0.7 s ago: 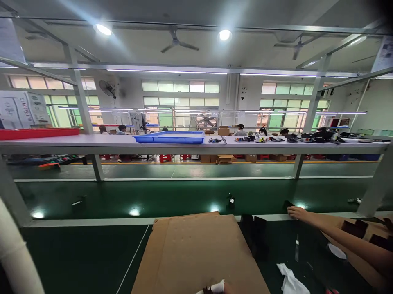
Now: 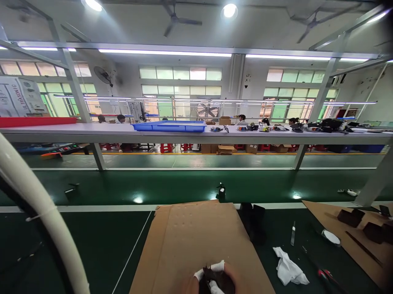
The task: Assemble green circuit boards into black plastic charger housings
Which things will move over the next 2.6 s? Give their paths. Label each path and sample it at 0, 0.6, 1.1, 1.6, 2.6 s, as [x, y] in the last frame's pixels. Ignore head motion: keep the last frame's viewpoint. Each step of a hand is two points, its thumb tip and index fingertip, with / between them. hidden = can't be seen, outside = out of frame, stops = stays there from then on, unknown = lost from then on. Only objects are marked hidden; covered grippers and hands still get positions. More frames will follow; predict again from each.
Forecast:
black charger housing with circuit board: hidden hidden [209, 281] [205, 278] [176, 275]

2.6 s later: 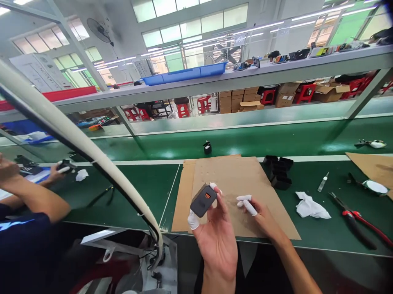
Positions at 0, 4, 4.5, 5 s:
black charger housing with circuit board: [203, 200] [152, 124] stops
right hand: [243, 202]/[239, 203] [235, 173]/[238, 177] [235, 173]/[236, 172] [235, 174]/[235, 173]

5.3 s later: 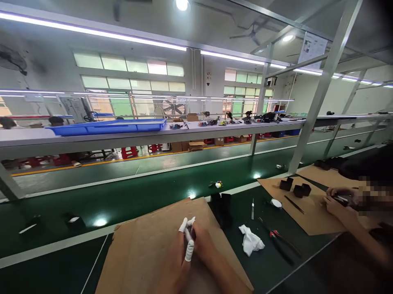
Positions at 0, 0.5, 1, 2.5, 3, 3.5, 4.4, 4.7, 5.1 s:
green circuit board with white paste: [217, 185] [208, 187] [201, 183] [246, 231] outside outside outside outside outside
left hand: [189, 239]/[186, 221] [193, 240]/[192, 232] [190, 240]/[189, 230] unknown
right hand: [187, 235]/[188, 236] [206, 181]/[208, 178] [199, 181]/[201, 179] [230, 229]/[244, 223] outside outside unknown

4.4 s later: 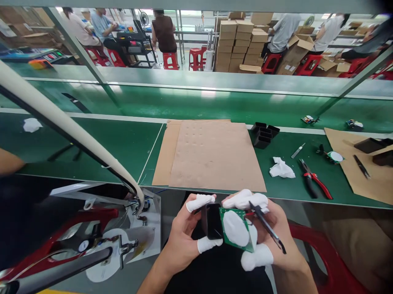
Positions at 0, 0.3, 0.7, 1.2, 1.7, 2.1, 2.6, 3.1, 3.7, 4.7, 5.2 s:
black plastic charger housing: [212, 221] [214, 224] [213, 223] [213, 223] [212, 221] [212, 220] [203, 219] [210, 204] [211, 202] [200, 170] [190, 167]
green circuit board with white paste: [236, 229] [230, 232] [226, 228] [224, 226] [220, 222] [217, 218] [206, 199] hidden hidden hidden hidden
left hand: [221, 244]/[209, 200] [221, 242]/[211, 203] [225, 246]/[214, 203] [226, 245]/[216, 203] [224, 241]/[212, 201] [223, 242]/[212, 203] [184, 211]/[203, 199] [197, 199]/[202, 197] [213, 207]/[205, 192] [199, 178]/[201, 169] [190, 173]/[189, 165]
right hand: [250, 279]/[239, 211] [238, 281]/[233, 215] [224, 270]/[228, 212] [221, 264]/[227, 213] [216, 253]/[224, 210] [210, 250]/[218, 205] [211, 242]/[215, 200] [220, 207]/[220, 190] [219, 194]/[216, 187] [232, 166]/[228, 166] [231, 167]/[228, 167]

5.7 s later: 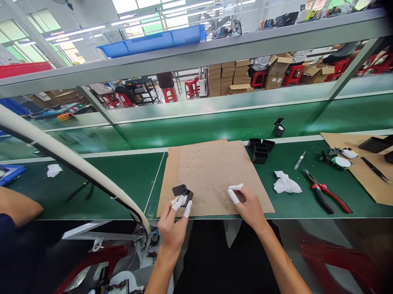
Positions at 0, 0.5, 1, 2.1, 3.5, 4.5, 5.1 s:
black plastic charger housing: [187, 198] [189, 198] [184, 205] [222, 192] [228, 193] stops
left hand: [188, 204]/[186, 197] [192, 203]/[189, 200] [177, 210]/[178, 201] [202, 193]/[199, 191] [204, 193]/[203, 197] stops
right hand: [231, 192]/[228, 190] [231, 192]/[229, 192] [231, 192]/[229, 192] [227, 198]/[221, 190] [234, 200]/[230, 190] stops

